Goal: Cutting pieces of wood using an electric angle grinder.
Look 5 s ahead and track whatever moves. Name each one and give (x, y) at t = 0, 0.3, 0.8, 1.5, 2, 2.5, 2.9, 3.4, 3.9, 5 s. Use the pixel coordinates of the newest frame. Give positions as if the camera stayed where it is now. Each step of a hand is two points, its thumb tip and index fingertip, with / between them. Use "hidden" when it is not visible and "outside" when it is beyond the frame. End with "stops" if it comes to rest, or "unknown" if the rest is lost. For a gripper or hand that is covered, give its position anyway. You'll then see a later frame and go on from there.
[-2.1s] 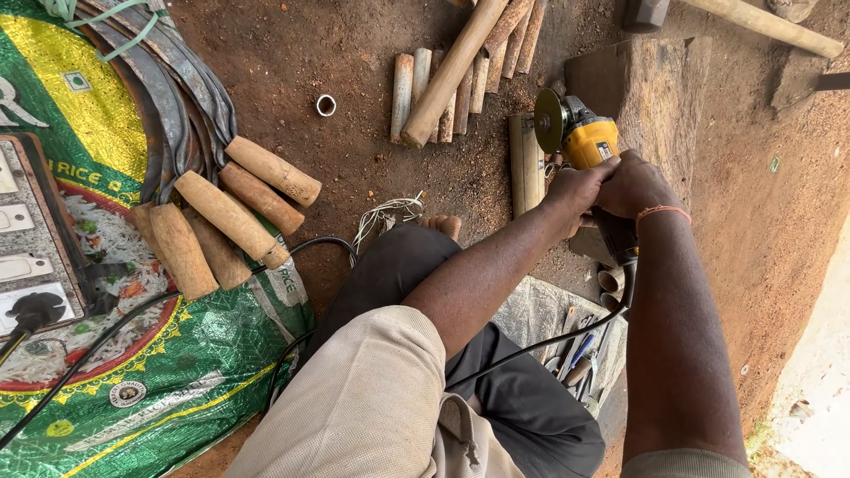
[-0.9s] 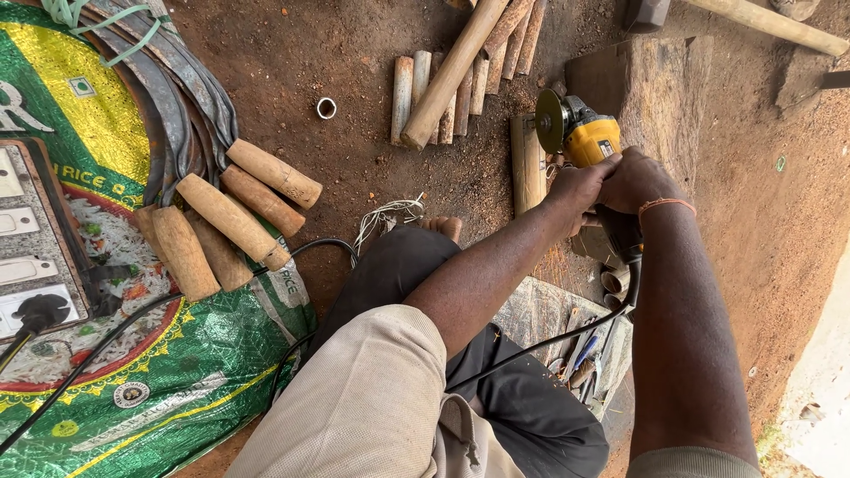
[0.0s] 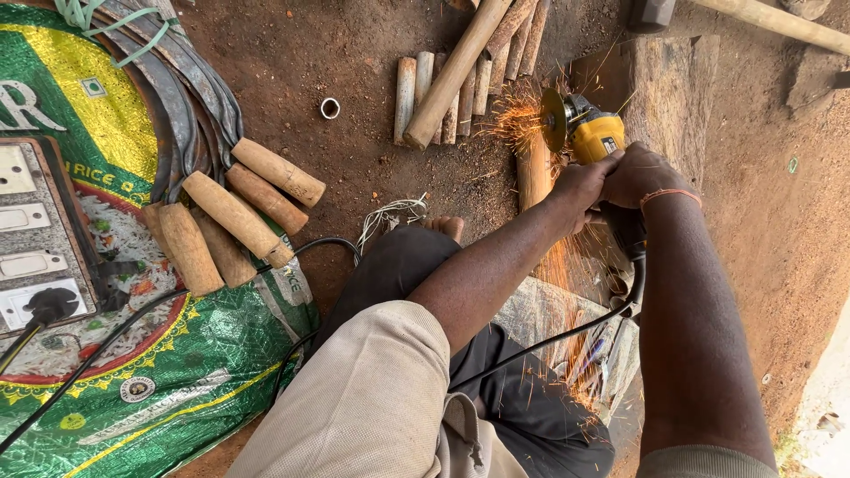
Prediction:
yellow electric angle grinder: (599, 139) (598, 138) (597, 141) (603, 133) (599, 134) (596, 133) (595, 133) (595, 132) (627, 152) (660, 359)
left hand: (615, 154)/(614, 177) (614, 153)/(614, 176) (614, 156)/(611, 180) (624, 153)/(612, 175) (621, 153)/(611, 173) (615, 151)/(609, 175) (614, 148)/(610, 175) (613, 148)/(609, 176) (636, 183)/(615, 189) (507, 157)/(535, 162)
right hand: (598, 199)/(627, 171) (597, 197)/(627, 167) (593, 205)/(624, 168) (596, 194)/(629, 164) (591, 198)/(627, 166) (593, 196)/(624, 163) (586, 203)/(616, 169) (584, 203)/(617, 168) (603, 203)/(628, 184) (646, 382)/(639, 340)

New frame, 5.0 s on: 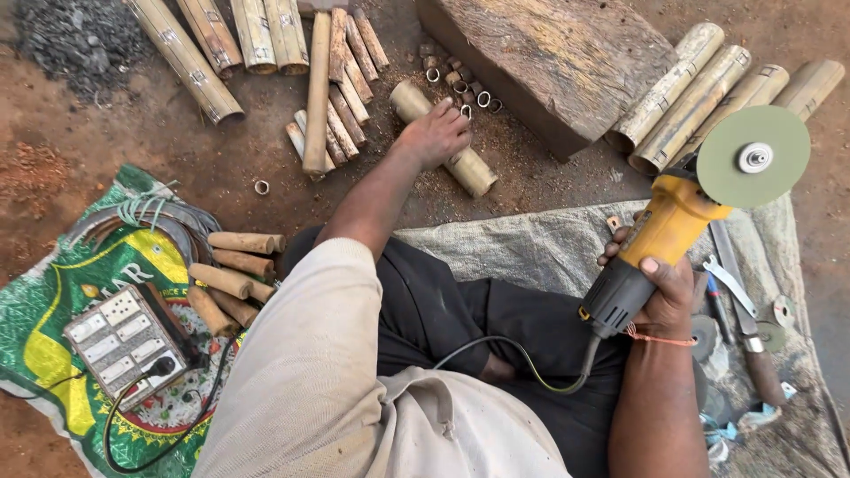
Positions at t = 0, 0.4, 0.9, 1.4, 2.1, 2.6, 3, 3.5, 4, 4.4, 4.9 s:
yellow electric angle grinder: (668, 226) (654, 226) (630, 224) (572, 180) (515, 128) (515, 123) (513, 123) (514, 121) (515, 124) (513, 121) (518, 117)
left hand: (435, 154)/(467, 138) (443, 144)/(470, 129) (437, 158)/(478, 132) (578, 215)/(571, 188) (530, 131)/(540, 143) (530, 127)/(540, 135) stops
right hand: (650, 262)/(640, 220) (635, 261)/(627, 216) (607, 259)/(604, 216) (554, 213)/(569, 172) (527, 167)/(548, 126) stops

